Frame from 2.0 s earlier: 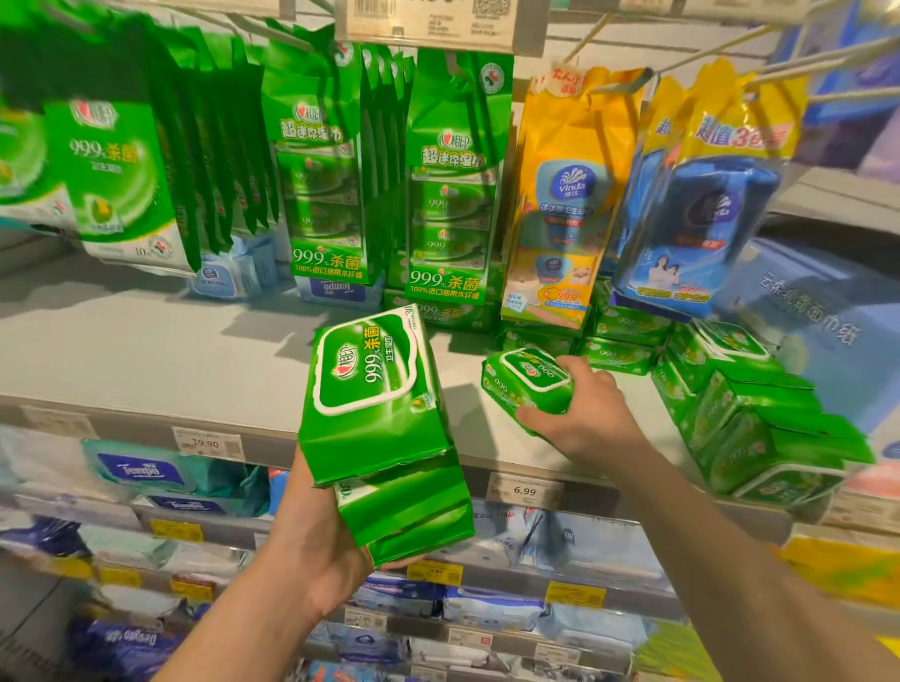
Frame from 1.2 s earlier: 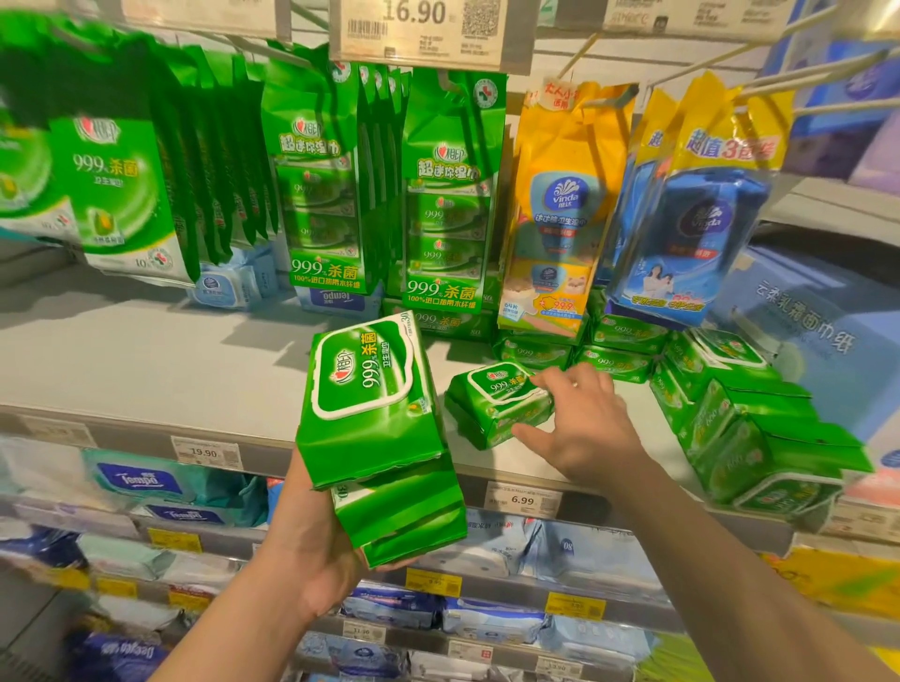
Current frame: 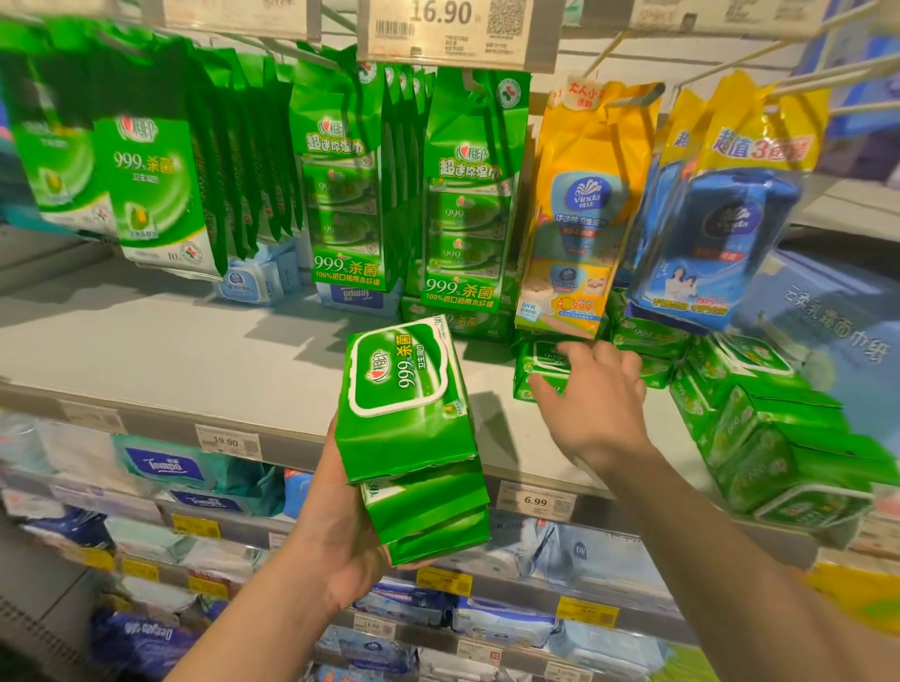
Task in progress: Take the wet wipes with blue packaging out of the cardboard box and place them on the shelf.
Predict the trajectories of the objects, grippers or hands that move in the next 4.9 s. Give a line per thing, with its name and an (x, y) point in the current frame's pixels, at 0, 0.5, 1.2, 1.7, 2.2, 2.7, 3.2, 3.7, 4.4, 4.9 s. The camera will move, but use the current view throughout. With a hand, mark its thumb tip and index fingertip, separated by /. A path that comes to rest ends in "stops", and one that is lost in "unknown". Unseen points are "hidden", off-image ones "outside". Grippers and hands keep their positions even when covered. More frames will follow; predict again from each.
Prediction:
small green wet wipes pack: (550, 368) (575, 371) stops
small green wet wipes pack: (405, 397) (477, 413) (636, 405) (660, 391) (649, 376) (650, 397) (647, 398) (648, 384) (685, 385) (685, 385)
small green wet wipes pack: (425, 498) (475, 516) (471, 458) (473, 450) (464, 448) (471, 447) (477, 438) (484, 438) (508, 421) (556, 409)
small green wet wipes pack: (439, 537) (477, 559) (482, 546) (484, 539) (476, 536) (483, 535) (490, 523) (494, 524) (502, 515) (474, 464)
left hand: (379, 408)/(436, 432) (419, 400)/(490, 432) (434, 410)/(485, 429) (433, 399)/(483, 413) (423, 397)/(473, 413) (432, 397)/(483, 414) (433, 388)/(484, 404) (441, 383)/(499, 406) (496, 380)/(497, 418) (463, 380)/(468, 417)
right hand: (535, 375)/(560, 349) (496, 337)/(479, 386) (667, 395)/(642, 412) (668, 382)/(715, 431) (660, 370)/(712, 413) (659, 386)/(669, 422) (631, 416)/(636, 389) (614, 393)/(635, 372) (464, 448)/(510, 395) (553, 412)/(597, 365)

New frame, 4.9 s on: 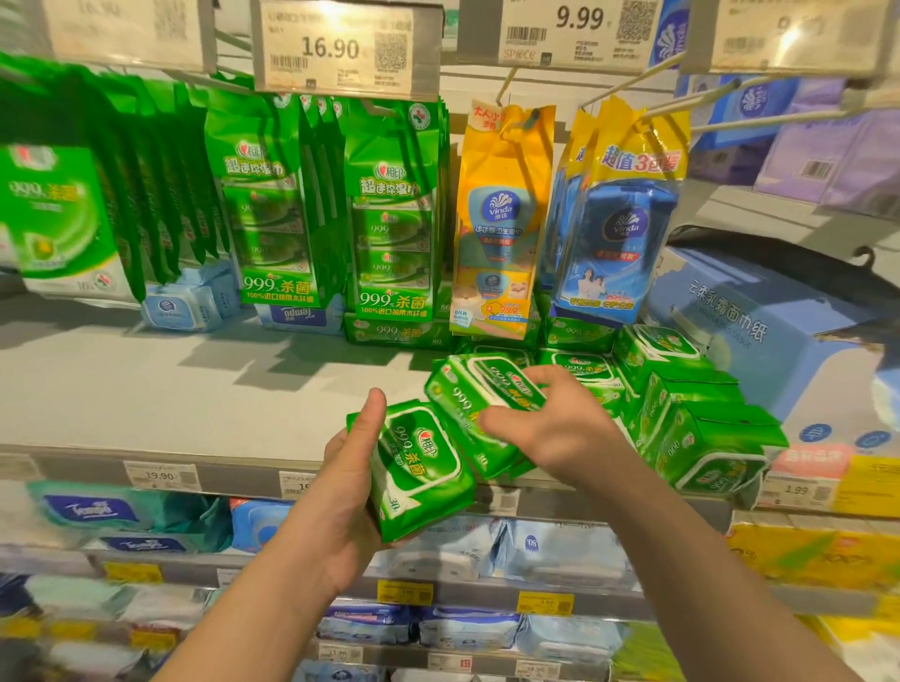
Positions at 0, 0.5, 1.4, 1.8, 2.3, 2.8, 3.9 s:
small green wet wipes pack: (489, 408) (507, 380) (501, 359) stops
small green wet wipes pack: (415, 468) (403, 469) (404, 445) (435, 414) (530, 410) (588, 373) (593, 353)
left hand: (392, 387)/(409, 424) (378, 401)/(400, 431) (391, 417)/(391, 409) (424, 391)/(419, 381) (519, 393)/(495, 385) (555, 370)/(545, 357) (532, 367)/(534, 365)
right hand: (485, 410)/(526, 363) (504, 400)/(532, 346) (516, 350)/(540, 325) (525, 383)/(524, 399) (543, 445)/(527, 436) (605, 399)/(611, 385) (589, 391)/(613, 376)

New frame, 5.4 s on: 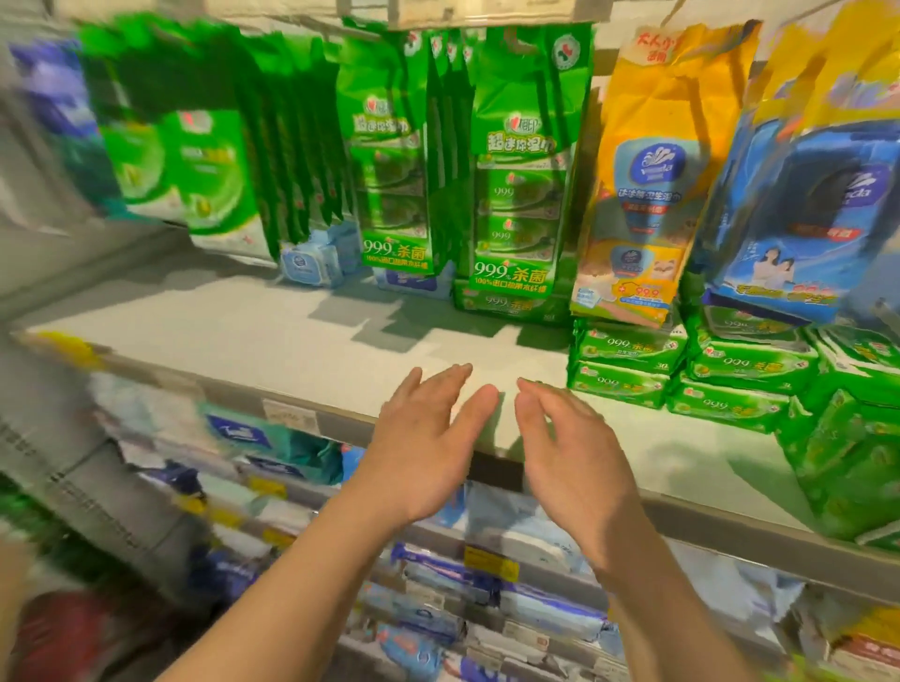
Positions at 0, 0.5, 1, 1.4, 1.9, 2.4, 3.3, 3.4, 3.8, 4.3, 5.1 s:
left hand: (493, 386)/(473, 361) (52, 519)/(86, 467) outside outside outside outside outside outside outside outside outside
right hand: (522, 398)/(513, 380) (166, 468)/(201, 423) outside outside outside outside outside outside outside outside outside

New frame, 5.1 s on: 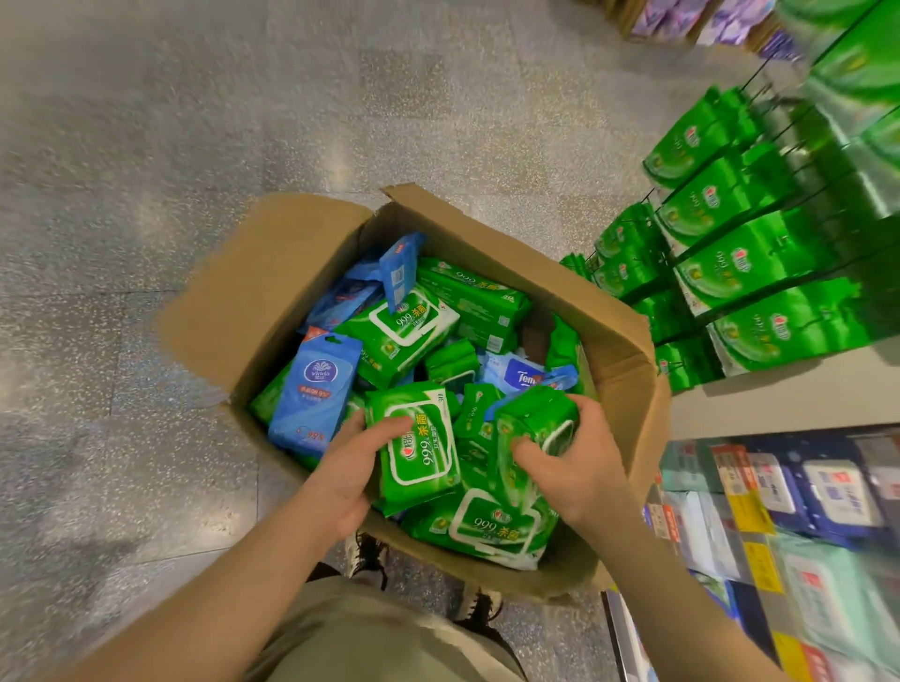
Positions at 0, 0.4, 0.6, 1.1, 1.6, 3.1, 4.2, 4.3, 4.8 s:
small green wet wipes pack: (413, 446) (408, 449) (378, 449) hidden hidden (472, 461) outside outside hidden
small green wet wipes pack: (534, 439) (458, 432) (426, 434) (351, 436) (335, 438) (492, 457) outside outside hidden
small green wet wipes pack: (451, 361) (451, 361) (451, 361) (451, 361) (441, 367) (553, 461) hidden hidden hidden
left hand: (416, 426)/(409, 408) (422, 395)/(424, 396) (399, 402)/(395, 387) (318, 408)/(353, 393) (305, 413)/(351, 404) (497, 409)/(485, 390) outside unknown
right hand: (512, 443)/(552, 401) (407, 396)/(469, 374) (403, 398)/(432, 382) (457, 384)/(453, 336) (464, 379)/(449, 344) (586, 412)/(559, 403) unknown

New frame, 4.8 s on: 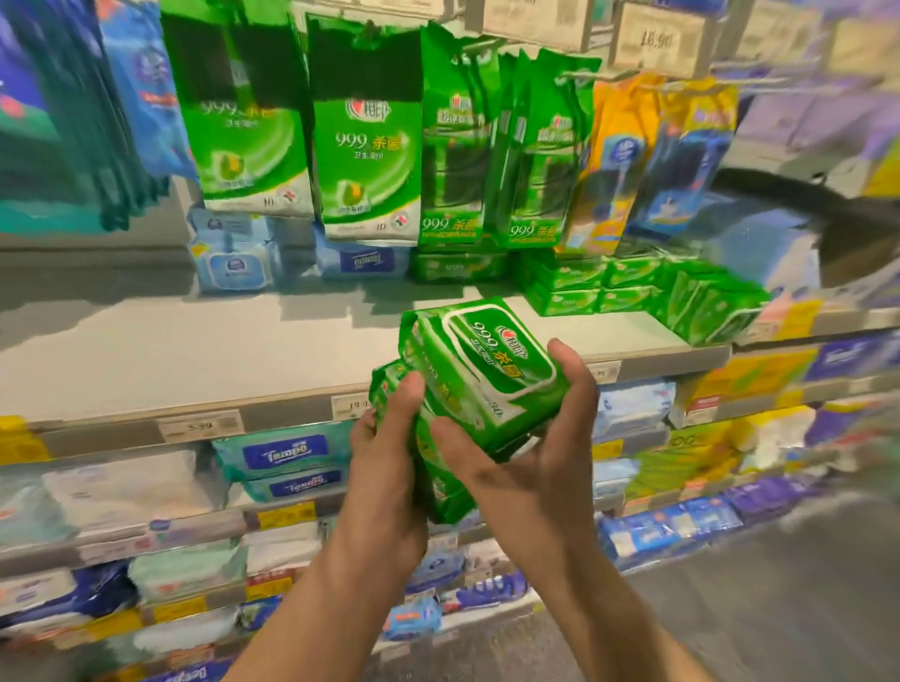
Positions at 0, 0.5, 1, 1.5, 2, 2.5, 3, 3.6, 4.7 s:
small green wet wipes pack: (444, 495) (469, 361) (536, 338) (565, 336) (573, 333) (602, 335) (604, 335) (560, 319) (655, 320)
small green wet wipes pack: (411, 419) (464, 324) (498, 307) (514, 308) (521, 304) (548, 306) (572, 297) (593, 297) (573, 289)
small green wet wipes pack: (482, 368) (568, 282) (617, 305) (591, 312) (590, 311) (593, 325) stops
left hand: (428, 372)/(420, 380) (432, 281)/(469, 283) (489, 254)/(513, 273) (520, 259)/(533, 272) (530, 256)/(542, 274) (551, 259)/(585, 273) (598, 255)/(581, 280) (547, 291)/(552, 286) (646, 288)/(638, 279)
right hand: (434, 435)/(540, 342) (564, 308)/(635, 270) (610, 315)/(655, 281) (600, 341)/(599, 292) (602, 335)/(595, 284) (618, 283)/(614, 272) (605, 303)/(609, 252) (619, 310)/(625, 268) (696, 286)/(651, 293)

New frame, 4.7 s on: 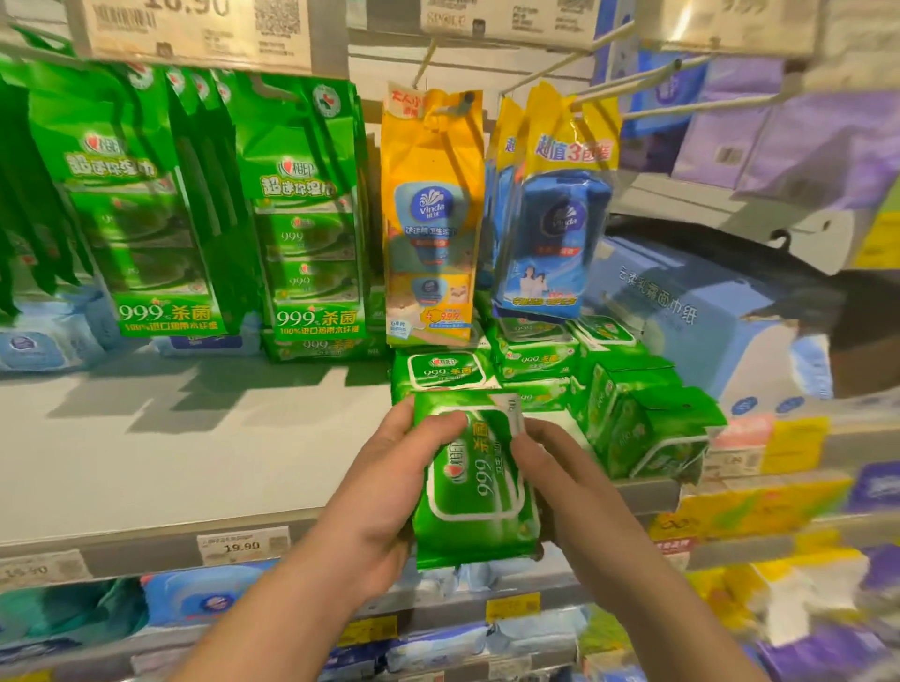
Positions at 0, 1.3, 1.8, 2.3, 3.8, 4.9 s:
small green wet wipes pack: (474, 475) (566, 438) (561, 439) (546, 415) hidden hidden
left hand: (461, 420)/(467, 399) (556, 443)/(532, 418) (458, 429)/(470, 429) (400, 388)/(402, 385) outside unknown
right hand: (513, 433)/(498, 418) (563, 449)/(616, 428) (539, 485)/(554, 439) (530, 454)/(536, 419) outside/(60, 665) unknown

